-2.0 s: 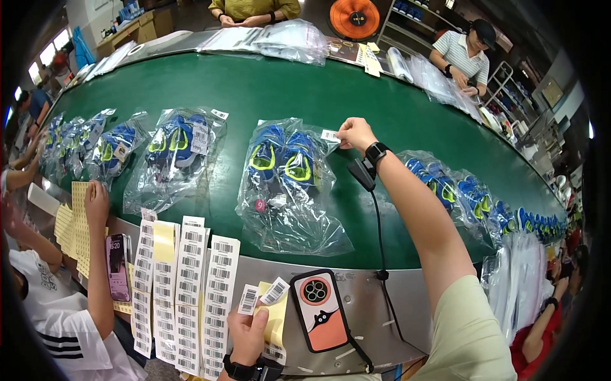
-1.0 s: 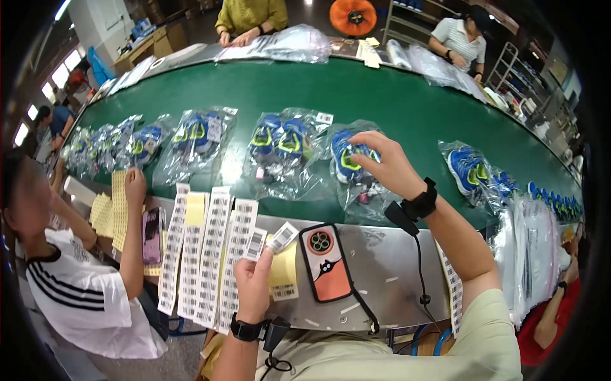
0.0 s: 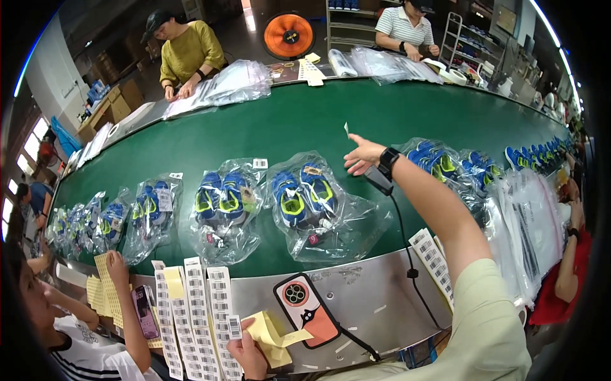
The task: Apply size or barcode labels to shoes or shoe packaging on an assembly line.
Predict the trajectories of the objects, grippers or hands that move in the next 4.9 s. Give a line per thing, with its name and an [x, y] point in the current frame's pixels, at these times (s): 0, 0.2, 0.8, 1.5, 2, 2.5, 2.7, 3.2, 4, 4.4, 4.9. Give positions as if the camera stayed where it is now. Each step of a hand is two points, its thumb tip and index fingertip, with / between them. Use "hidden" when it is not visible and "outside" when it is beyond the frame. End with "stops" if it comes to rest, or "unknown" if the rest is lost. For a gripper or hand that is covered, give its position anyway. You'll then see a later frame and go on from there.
small white barcode label: [346, 128] [326, 128] [324, 134] [317, 150] [312, 164] stops
small white barcode label: [234, 327] [238, 332] [244, 335] [246, 335] [247, 332] [250, 323] [256, 330] [311, 342] [309, 322] [390, 141] [383, 130]
bagged pair of blue shoes: [432, 164] [432, 164] [432, 164] [432, 164] [432, 164] [346, 180] [352, 181] [337, 181] stops
yellow label backing strip: [272, 340] [270, 342] [272, 339] [275, 340] [278, 340] [284, 335] [289, 338] [329, 344] [330, 330] [304, 333] [305, 331]
left hand: [243, 330]/[251, 323] [252, 334]/[255, 327] [259, 338]/[259, 329] [262, 339]/[261, 329] [261, 334]/[266, 342] [258, 326]/[263, 319] [274, 334]/[277, 325] [322, 338]/[321, 332] [312, 315]/[321, 309] [288, 318]/[291, 314] [291, 321]/[293, 317]
right hand: [345, 157]/[351, 135] [322, 157]/[331, 141] [345, 135]/[346, 134] [328, 149]/[331, 149] [401, 132]/[407, 127] [344, 184]/[352, 160] [337, 208]/[336, 185] [320, 335]/[311, 326] [330, 302]/[331, 300] [381, 151]/[387, 139] [373, 155]/[384, 130]

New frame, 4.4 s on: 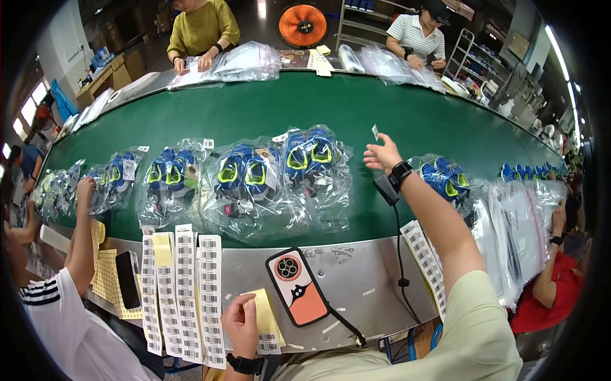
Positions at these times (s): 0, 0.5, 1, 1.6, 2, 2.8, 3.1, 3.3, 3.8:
small white barcode label: [375, 132] [370, 122] [350, 135] [341, 142] [341, 142] hidden hidden hidden hidden
small white barcode label: hidden hidden hidden hidden hidden [319, 317] [306, 304] stops
bagged pair of blue shoes: [312, 164] [313, 163] [290, 166] stops
bagged pair of blue shoes: [444, 179] [444, 179] [444, 179] [444, 179] [424, 180] [345, 168] stops
yellow label backing strip: [264, 320] [266, 319] [266, 315] [272, 316] [273, 318] [285, 291] [294, 275] [293, 271] [294, 288]
left hand: [249, 302]/[253, 298] [253, 307]/[255, 302] [253, 309]/[256, 304] [259, 306]/[261, 301] [258, 304]/[261, 299] [269, 295]/[264, 282] [288, 290]/[287, 279] [295, 292]/[294, 281] [294, 295]/[290, 284]
right hand: [366, 145]/[375, 134] [358, 149]/[372, 126] [354, 135]/[355, 138] [366, 146]/[373, 139] [443, 187]/[441, 166] [301, 310]/[302, 300] [311, 291]/[313, 289] [314, 285]/[316, 284] [313, 285]/[313, 280]

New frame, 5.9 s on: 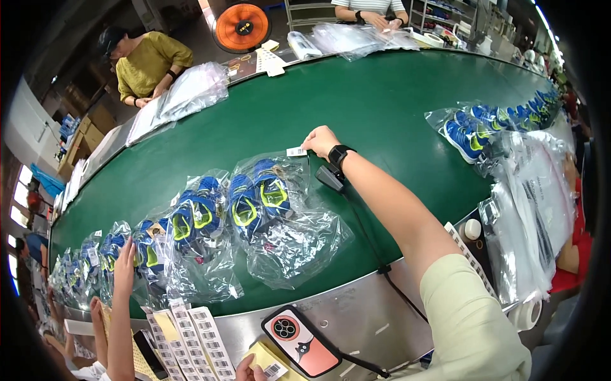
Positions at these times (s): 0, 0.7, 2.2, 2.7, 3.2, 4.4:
small white barcode label: [296, 151] [269, 165] stops
small white barcode label: [274, 371] hidden hidden hidden hidden [328, 165]
bagged pair of blue shoes: [465, 135] [468, 137] [312, 181] stops
yellow label backing strip: [266, 362] [277, 337] [264, 340] [273, 338] [275, 332] [294, 327]
left hand: [246, 365]/[241, 356] [262, 358]/[259, 347] [266, 355]/[261, 345] [276, 351]/[269, 342] [283, 346]/[277, 336] [297, 332]/[278, 319]
right hand: [301, 147]/[304, 146] [413, 125]/[413, 124] [285, 351]/[288, 346] [296, 351]/[301, 346] [303, 344]/[307, 338] [347, 170]/[347, 171]

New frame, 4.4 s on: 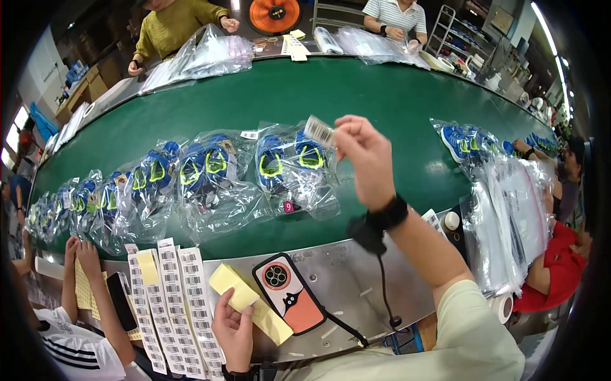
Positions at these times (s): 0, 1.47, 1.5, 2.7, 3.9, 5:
small white barcode label: [320, 130] [264, 145] stops
yellow label backing strip: [248, 302] [268, 300] [268, 301] hidden hidden hidden
long strip of barcode labels: [199, 310] [199, 310] [199, 310] [199, 310] [212, 311] [334, 274]
left hand: [249, 308]/[233, 289] [266, 306]/[259, 294] [266, 306]/[260, 295] [246, 368]/[233, 362] [223, 366]/[222, 365] [336, 331]/[337, 325]
right hand: [338, 139]/[337, 140] [349, 148]/[359, 157] [348, 155]/[357, 166] [356, 261]/[359, 255] [341, 271]/[351, 263] [328, 275]/[313, 274]

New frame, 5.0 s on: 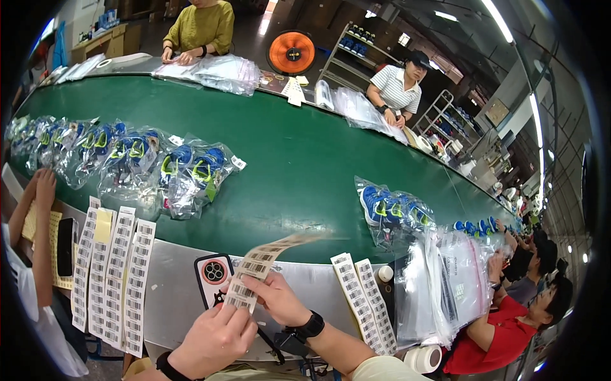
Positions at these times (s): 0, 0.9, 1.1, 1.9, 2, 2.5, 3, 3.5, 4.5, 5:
small white barcode label: hidden hidden hidden [252, 292] [251, 292] [244, 296] [254, 293] [273, 269] [364, 175] [307, 166]
bagged pair of blue shoes: [384, 211] [384, 211] [384, 211] [384, 211] [384, 211] [384, 211] [384, 211] [384, 211] [334, 204] [160, 181]
long strip of barcode labels: [251, 272] [271, 312] [264, 316] [267, 334] [261, 337] [261, 338] [270, 337] [225, 335] [211, 328] [209, 316]
left hand: [244, 332]/[245, 326] [244, 282]/[246, 266] [240, 286]/[242, 270] [249, 296]/[248, 287] [251, 297]/[249, 287] [245, 301]/[243, 291] [242, 292]/[244, 288] [169, 274]/[195, 281] [177, 277]/[188, 279] [176, 276]/[187, 278]
right hand: [249, 281]/[236, 278] [246, 315]/[248, 325] [248, 305]/[244, 304] [266, 293]/[267, 287] [268, 294]/[269, 289] [263, 300]/[265, 296] [268, 297]/[273, 295] [288, 271]/[288, 271] [349, 204]/[364, 182] [315, 169]/[315, 167]

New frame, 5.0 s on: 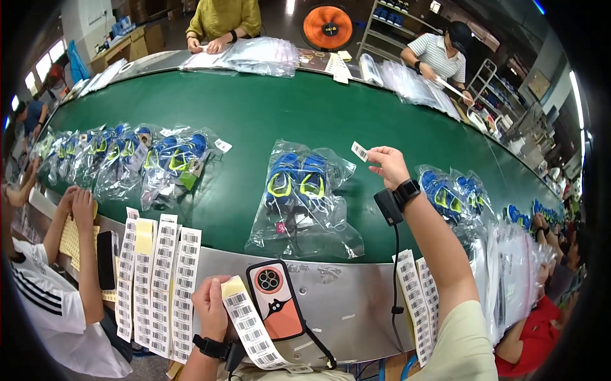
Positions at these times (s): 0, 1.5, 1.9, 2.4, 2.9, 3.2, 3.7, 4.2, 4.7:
small white barcode label: [360, 150] [295, 166] hidden hidden hidden hidden hidden hidden hidden
small white barcode label: [236, 299] [215, 306] [237, 294] [179, 302] [173, 289] [166, 297] [175, 298] [237, 231] [326, 130]
bagged pair of blue shoes: [441, 195] [402, 189] [358, 180] [278, 172] stops
long strip of barcode labels: [250, 327] [228, 333] [254, 332] [204, 341] [191, 330] [189, 337] [193, 342] [219, 326] [190, 304]
left hand: [215, 281]/[228, 281] [202, 284]/[214, 286] [202, 287]/[206, 284] [177, 300]/[176, 283] [170, 293]/[170, 280] [171, 301]/[171, 287] [177, 303]/[177, 285] [177, 290]/[171, 265] [174, 292]/[174, 281]
right hand: [368, 152]/[367, 149] [418, 182]/[422, 183] [330, 182]/[336, 172] [193, 310]/[210, 309] [187, 290]/[187, 278] [186, 297]/[181, 284] [195, 305]/[195, 297] [263, 222]/[261, 218] [312, 144]/[326, 136]

